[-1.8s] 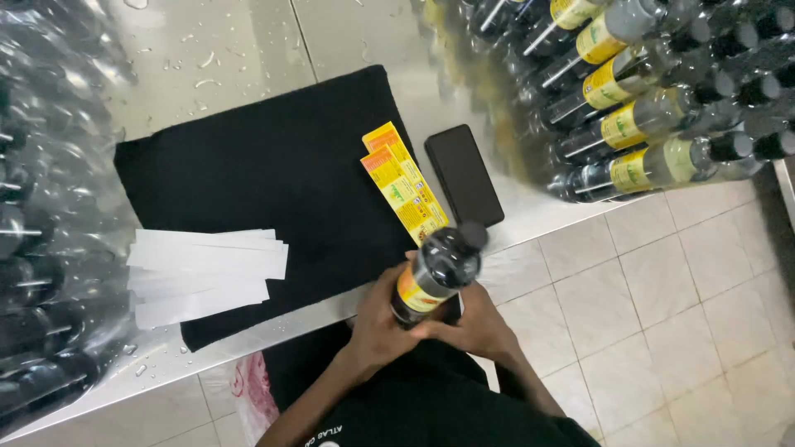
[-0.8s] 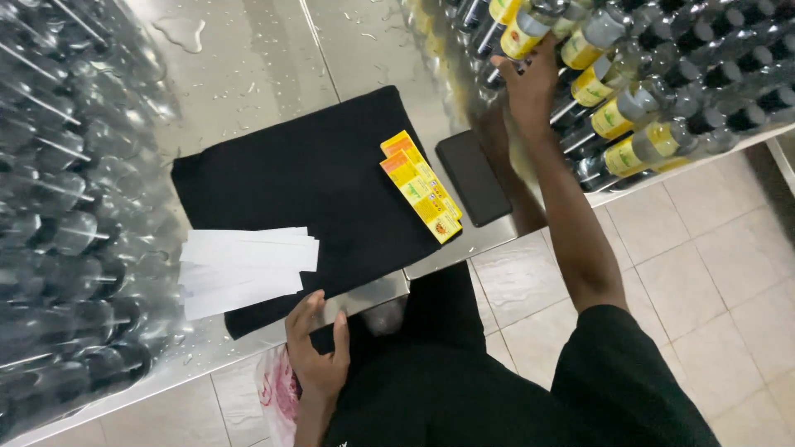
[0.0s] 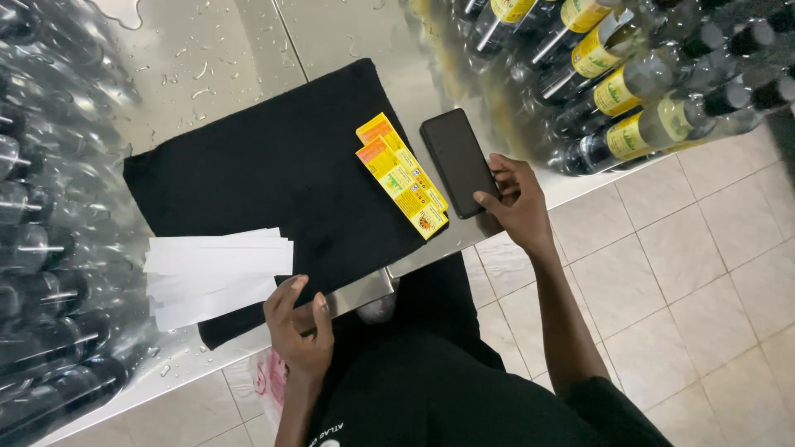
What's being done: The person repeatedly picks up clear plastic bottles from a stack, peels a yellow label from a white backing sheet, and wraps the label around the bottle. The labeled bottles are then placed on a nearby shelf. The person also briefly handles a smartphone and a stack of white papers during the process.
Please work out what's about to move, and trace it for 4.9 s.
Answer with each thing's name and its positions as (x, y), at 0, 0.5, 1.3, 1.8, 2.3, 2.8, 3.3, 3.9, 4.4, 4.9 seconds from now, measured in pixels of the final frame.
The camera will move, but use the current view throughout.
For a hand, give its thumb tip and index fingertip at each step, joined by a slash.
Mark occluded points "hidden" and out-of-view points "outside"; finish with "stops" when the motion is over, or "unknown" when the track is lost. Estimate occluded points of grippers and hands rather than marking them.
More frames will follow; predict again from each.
left hand: (318, 296)/(296, 283) (324, 288)/(311, 279) (323, 288)/(313, 281) (325, 289)/(315, 280) (324, 288)/(317, 281) (326, 286)/(321, 281) (330, 287)/(324, 281) (305, 298)/(299, 291) (80, 406)/outside (91, 288)/(20, 308)
right hand: (479, 195)/(494, 158) (490, 189)/(492, 165) (501, 211)/(497, 203) (506, 194)/(491, 177) (513, 178)/(506, 158) (510, 166)/(504, 150) (490, 183)/(481, 156) (520, 173)/(510, 142) (519, 172)/(507, 147) (513, 177)/(508, 150)

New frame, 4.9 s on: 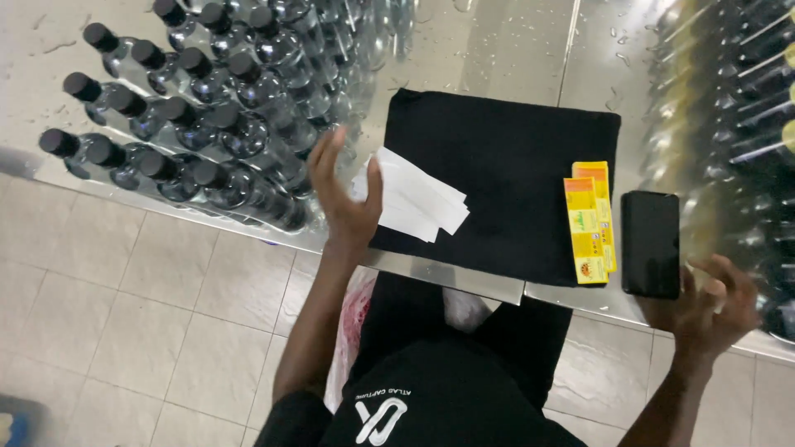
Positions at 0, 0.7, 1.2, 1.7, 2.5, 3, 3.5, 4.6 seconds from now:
clear bottle with black cap: hidden hidden (510, 140) (533, 205) stops
yellow label: (585, 231) (585, 231) (585, 231) (602, 231) (600, 257) (598, 301) (586, 310) (611, 326)
white backing strip: hidden hidden hidden hidden (585, 258) (580, 302) (572, 312) (548, 349)
left hand: (366, 153)/(340, 137) outside (537, 124)/(503, 109) (567, 202)/(513, 144) (577, 244)/(579, 228) (585, 283)/(585, 271) (579, 297)/(581, 284) (554, 347)/(569, 313)
right hand: (708, 288)/(710, 264) (705, 299)/(712, 279) (569, 296)/(591, 263) (572, 285)/(574, 268) (618, 287)/(646, 277) (579, 290)/(599, 276) (610, 293)/(601, 293) (642, 349)/(626, 347)

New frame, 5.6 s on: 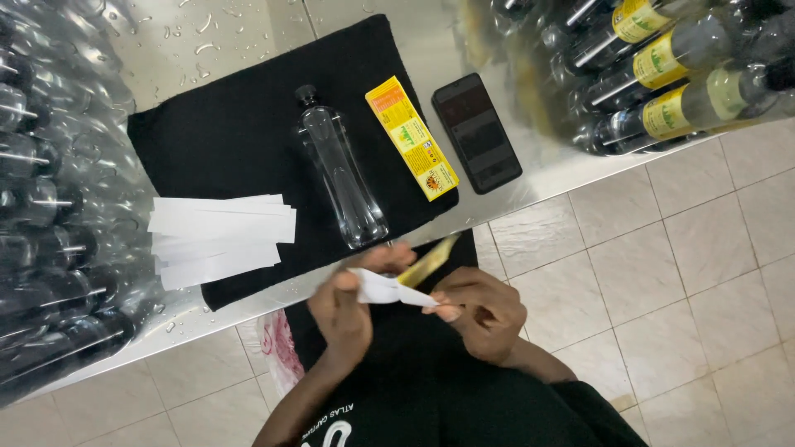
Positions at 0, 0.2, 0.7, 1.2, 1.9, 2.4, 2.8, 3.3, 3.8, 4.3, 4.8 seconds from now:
yellow label: (420, 273) (445, 270) (440, 305) (383, 269) (371, 285) (398, 296) (381, 293) (371, 239) (358, 231) (384, 223) (339, 239)
white backing strip: (385, 289) (270, 246) (232, 216) stops
left hand: (336, 277)/(373, 252) (183, 236)/(210, 206) (434, 316)/(433, 256) (383, 281)/(374, 258) (377, 300)/(345, 244) (349, 385)/(362, 305) (381, 309)/(373, 276) (333, 244)/(326, 225) (321, 244)/(315, 229) (352, 239)/(338, 241) (314, 239)/(286, 238)
right hand: (441, 306)/(436, 298) (532, 285)/(523, 285) (479, 303)/(471, 291) (532, 202)/(536, 177) (460, 291)/(402, 289) (432, 255)/(425, 248) (399, 292)/(392, 277) (485, 240)/(422, 225) (383, 223)/(390, 220) (457, 205)/(419, 205) (553, 190)/(519, 178)

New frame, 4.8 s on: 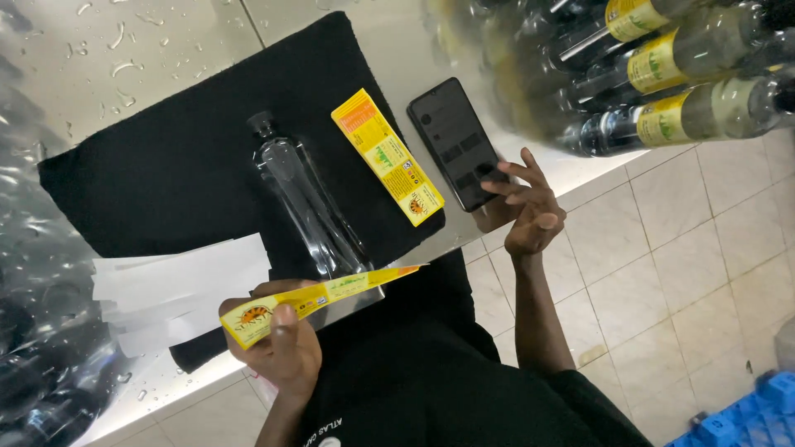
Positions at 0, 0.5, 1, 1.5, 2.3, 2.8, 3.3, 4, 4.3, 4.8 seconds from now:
yellow label: (320, 296) (321, 296) (325, 285) (349, 277) (307, 231) (304, 223) (297, 218) (292, 215) stops
left hand: (293, 303)/(260, 303) (292, 299)/(266, 296) (289, 296)/(257, 287) (302, 297)/(288, 292) (272, 249)/(259, 233) (260, 245)/(248, 236) (255, 239)/(246, 231) (253, 235)/(246, 232) stops
right hand: (549, 221)/(509, 200) (496, 217)/(479, 182) (539, 223)/(500, 196) (388, 278)/(386, 263) (320, 209)/(331, 185) (336, 203)/(354, 186) (326, 198)/(340, 189) (316, 194)/(334, 189) (315, 195)/(332, 190) (305, 199)/(324, 193)

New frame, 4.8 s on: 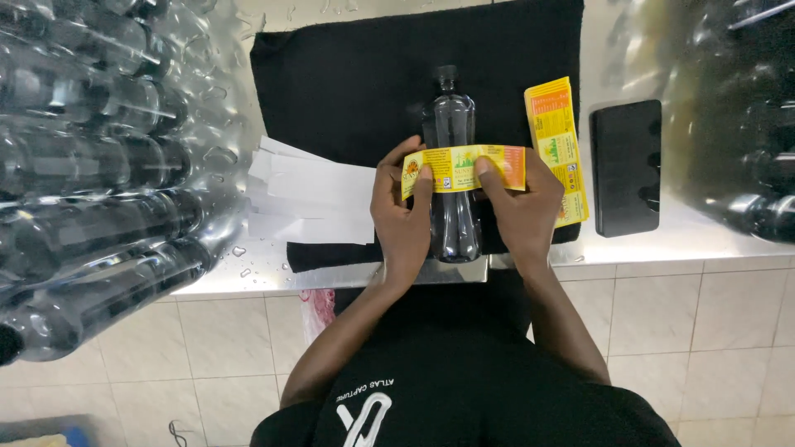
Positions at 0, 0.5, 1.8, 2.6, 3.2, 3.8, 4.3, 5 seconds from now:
clear bottle with black cap: (453, 166) (470, 166) (460, 270) (467, 250) (465, 258) (437, 239) (441, 238) (445, 245)
yellow label: (462, 169) (476, 189) (504, 327) (511, 323) (489, 278) (461, 247) (461, 228) (472, 245)
left hand: (430, 171)/(422, 167) (454, 196)/(436, 181) (474, 355)/(487, 249) (551, 358)/(505, 244) (507, 292)/(497, 200) (464, 235)/(457, 185) (435, 203)/(463, 181) (462, 233)/(474, 195)
right hand: (478, 161)/(491, 163) (472, 245)/(478, 195) (462, 310)/(499, 268) (483, 338)/(480, 284) (659, 327)/(615, 243) (697, 193)/(680, 151) (698, 188)/(671, 141) (681, 194)/(662, 147)

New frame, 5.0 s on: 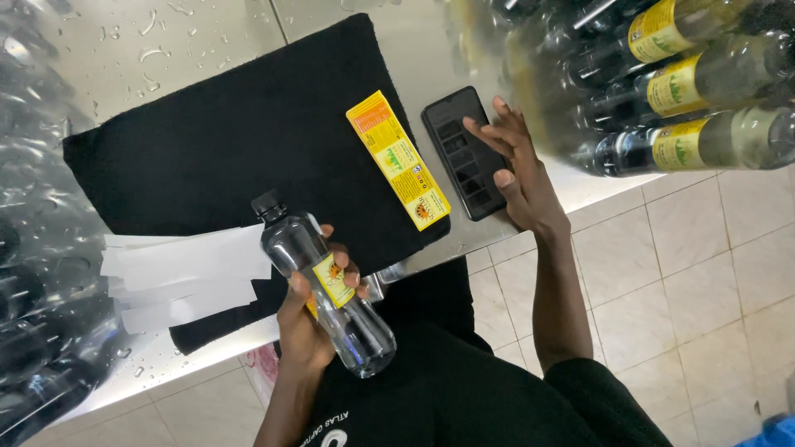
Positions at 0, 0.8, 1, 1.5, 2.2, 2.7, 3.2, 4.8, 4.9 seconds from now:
clear bottle with black cap: (327, 284) (331, 287) (330, 292) (338, 294) (600, 105) outside outside hidden hidden
yellow label: (329, 284) (335, 302) (332, 312) (339, 323) (578, 118) (584, 8) outside hidden hidden
left hand: (303, 280)/(326, 232) (371, 315)/(328, 237) (381, 340)/(332, 262) (387, 352)/(339, 274) (472, 344)/(420, 258) (307, 301)/(275, 293) (315, 285)/(305, 280) (267, 345)/(269, 336) (264, 344)/(264, 333)
right hand: (496, 177)/(479, 136) (375, 348)/(379, 253) (373, 344)/(389, 255) (386, 340)/(409, 262) (527, 140)/(579, 115) (530, 53)/(598, 7) (537, 43)/(549, 79) outside outside

